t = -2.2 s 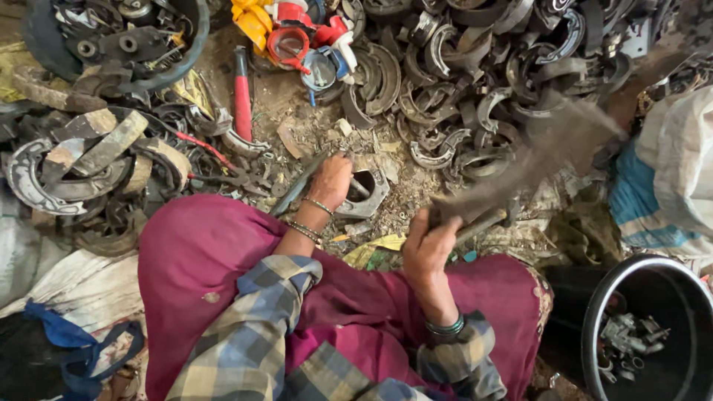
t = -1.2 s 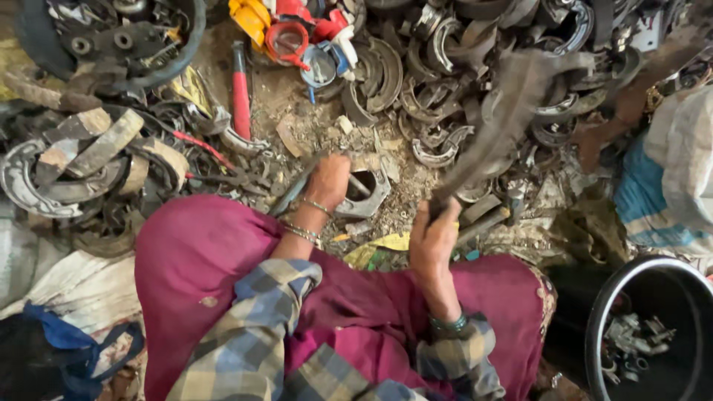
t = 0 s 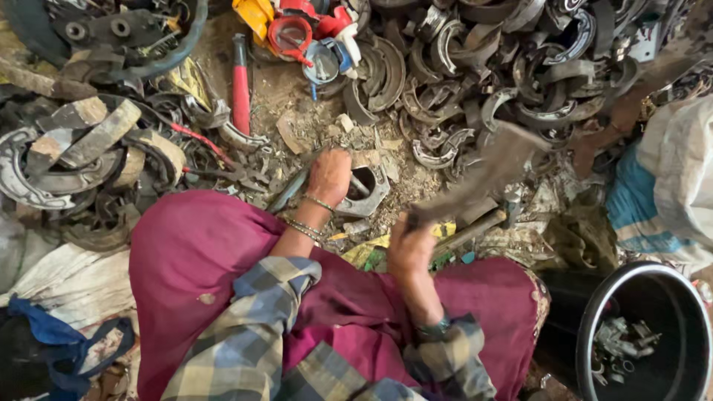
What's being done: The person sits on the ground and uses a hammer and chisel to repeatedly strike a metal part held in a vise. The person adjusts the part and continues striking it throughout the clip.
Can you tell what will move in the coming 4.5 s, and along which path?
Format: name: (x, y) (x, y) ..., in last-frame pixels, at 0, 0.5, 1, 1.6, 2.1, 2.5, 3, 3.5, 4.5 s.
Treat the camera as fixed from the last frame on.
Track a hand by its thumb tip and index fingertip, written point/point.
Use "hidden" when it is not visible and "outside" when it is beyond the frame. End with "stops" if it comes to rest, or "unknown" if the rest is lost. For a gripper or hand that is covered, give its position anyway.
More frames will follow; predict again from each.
curved steel machete: (474, 184) (488, 199) (393, 182) (386, 179) (407, 175) (405, 177) (425, 182) (414, 172) (374, 168)
curved brake shoe with tan lining: (352, 157) (353, 158) (362, 152) (372, 145) (362, 156) (371, 175) (373, 178) (372, 178) (336, 149)
left hand: (343, 166)/(342, 168) (346, 164)/(345, 168) (350, 176)/(340, 164) (368, 144)/(354, 146) (352, 141)/(345, 175) (374, 157)/(353, 181) (375, 162)/(354, 182) (374, 162)/(353, 182) (349, 147)/(338, 151)
right hand: (400, 216)/(415, 207) (404, 219)/(413, 217) (380, 224)/(392, 212) (371, 223)/(381, 219) (384, 227)/(392, 222) (391, 232)/(401, 228) (399, 227)/(408, 223) (395, 234)/(405, 230) (373, 239)/(385, 227)

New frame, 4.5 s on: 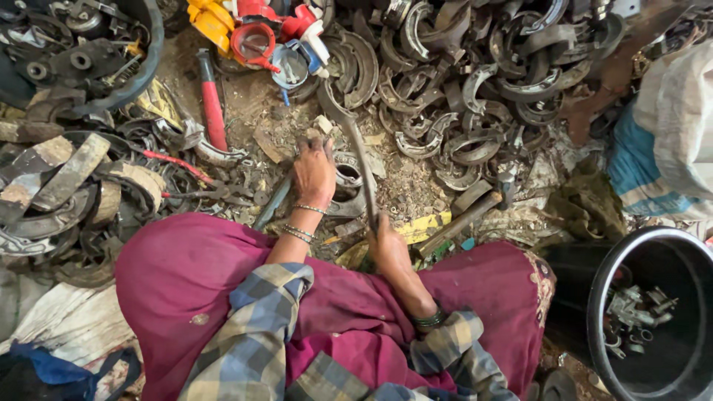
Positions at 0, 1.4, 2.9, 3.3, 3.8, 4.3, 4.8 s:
curved steel machete: (361, 158) (374, 175) (501, 188) (443, 135) (414, 138) (420, 131) (425, 124)
curved brake shoe with tan lining: (317, 145) (340, 158) stops
left hand: (330, 142)/(320, 147) (347, 161)/(338, 146) (330, 162)/(328, 168) stops
right hand: (369, 231)/(381, 217) (371, 224)/(384, 209) (397, 214)/(408, 205) (402, 222)/(414, 211) (390, 218)/(401, 208) (392, 219)/(406, 205) (394, 215)/(407, 207)

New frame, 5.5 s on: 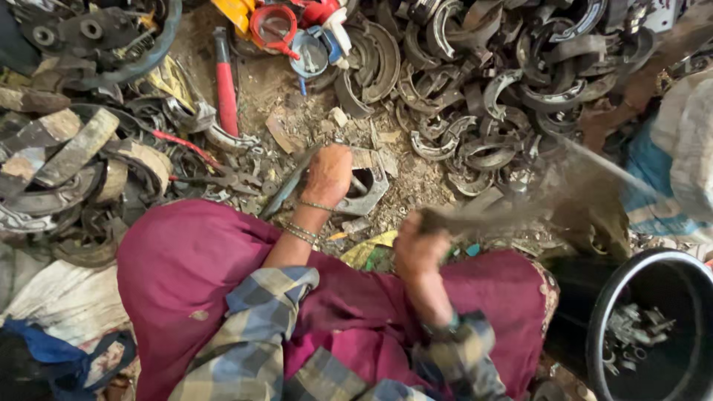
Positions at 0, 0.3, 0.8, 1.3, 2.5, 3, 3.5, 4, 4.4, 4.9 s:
curved steel machete: (524, 212) (437, 130) (422, 132) (432, 132) (547, 177) (440, 155) (438, 151) (428, 146) (408, 171) (409, 170)
right hand: (407, 214)/(420, 208) (405, 215)/(421, 206) (400, 221)/(415, 209) (408, 218)/(418, 209) (418, 206)/(430, 203) (400, 209)/(410, 204) (402, 212)/(416, 204) (400, 218)/(415, 208) (393, 218)/(407, 206) (391, 220)/(405, 207)

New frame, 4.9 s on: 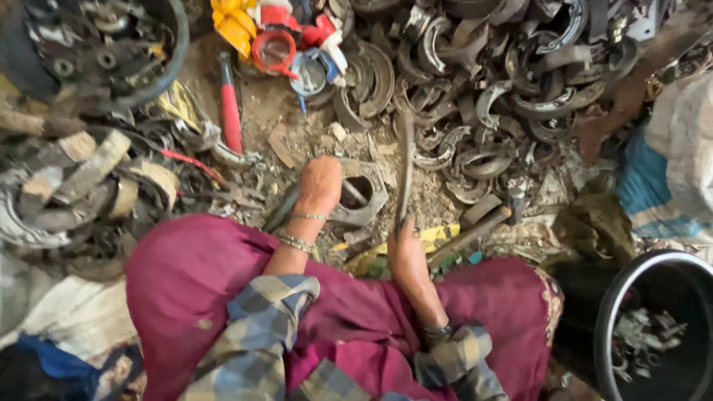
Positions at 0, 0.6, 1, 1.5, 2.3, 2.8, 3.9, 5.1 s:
curved steel machete: (405, 176) (388, 165) (456, 211) (421, 187) (462, 213) (447, 223) stops
curved brake shoe with tan lining: (345, 168) (344, 163) (343, 165) (344, 165) (341, 154) (219, 108) hidden hidden
left hand: (333, 166)/(333, 170) (331, 164)/(330, 170) (329, 166)/(328, 170) (331, 164)/(330, 168) (332, 162)/(331, 166) (236, 129)/(217, 111) (322, 140)/(312, 110) (373, 182)/(372, 164)
right hand: (389, 225)/(403, 212) (378, 228)/(390, 218) (395, 228)/(406, 223) (383, 227)/(397, 217) (429, 213)/(437, 213) (420, 216)/(440, 209) (507, 180)/(528, 164) (435, 174)/(441, 163)

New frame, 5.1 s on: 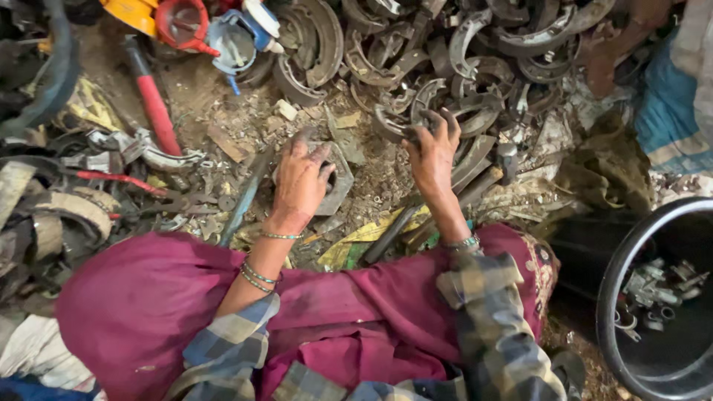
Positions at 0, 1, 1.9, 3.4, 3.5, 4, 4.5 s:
wooden-handled hammer: (474, 192) (474, 192) (474, 192) (498, 195) (488, 201) (479, 223) (381, 227)
curved gray brake shoe: (397, 130) (363, 157) (349, 163) (348, 166) (349, 167) (354, 163) (356, 165)
left hand: (333, 168)/(328, 148) (367, 188)/(354, 160) (335, 193)/(336, 189) (347, 200)/(340, 186) (345, 196)/(340, 187) (345, 196)/(344, 197) (349, 189)/(347, 190)
right hand: (406, 145)/(411, 131) (376, 173)/(372, 170) (485, 190)/(482, 190) (511, 175)/(498, 174) (503, 177)/(495, 178) (437, 239)/(486, 207) (371, 240)/(395, 205)

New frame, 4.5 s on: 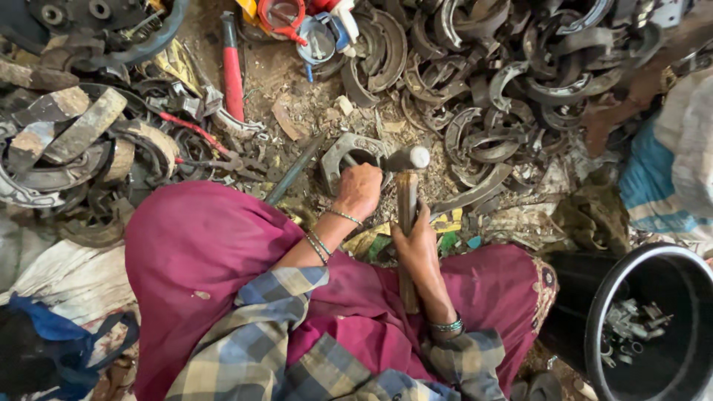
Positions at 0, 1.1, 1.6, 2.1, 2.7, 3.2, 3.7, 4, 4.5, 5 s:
wooden-handled hammer: (408, 212) (624, 225) (454, 192) (425, 203) (587, 192) (524, 191) (429, 207) (639, 233) (457, 211) (418, 223)
right hand: (393, 223)/(421, 197) (550, 210)/(604, 197) (442, 217)/(459, 198) (424, 210)/(442, 199) (519, 211)/(555, 194) (497, 223)/(507, 206) (415, 212)/(429, 206) (600, 229)/(621, 205) (449, 225)/(452, 228) (411, 231)/(423, 230)

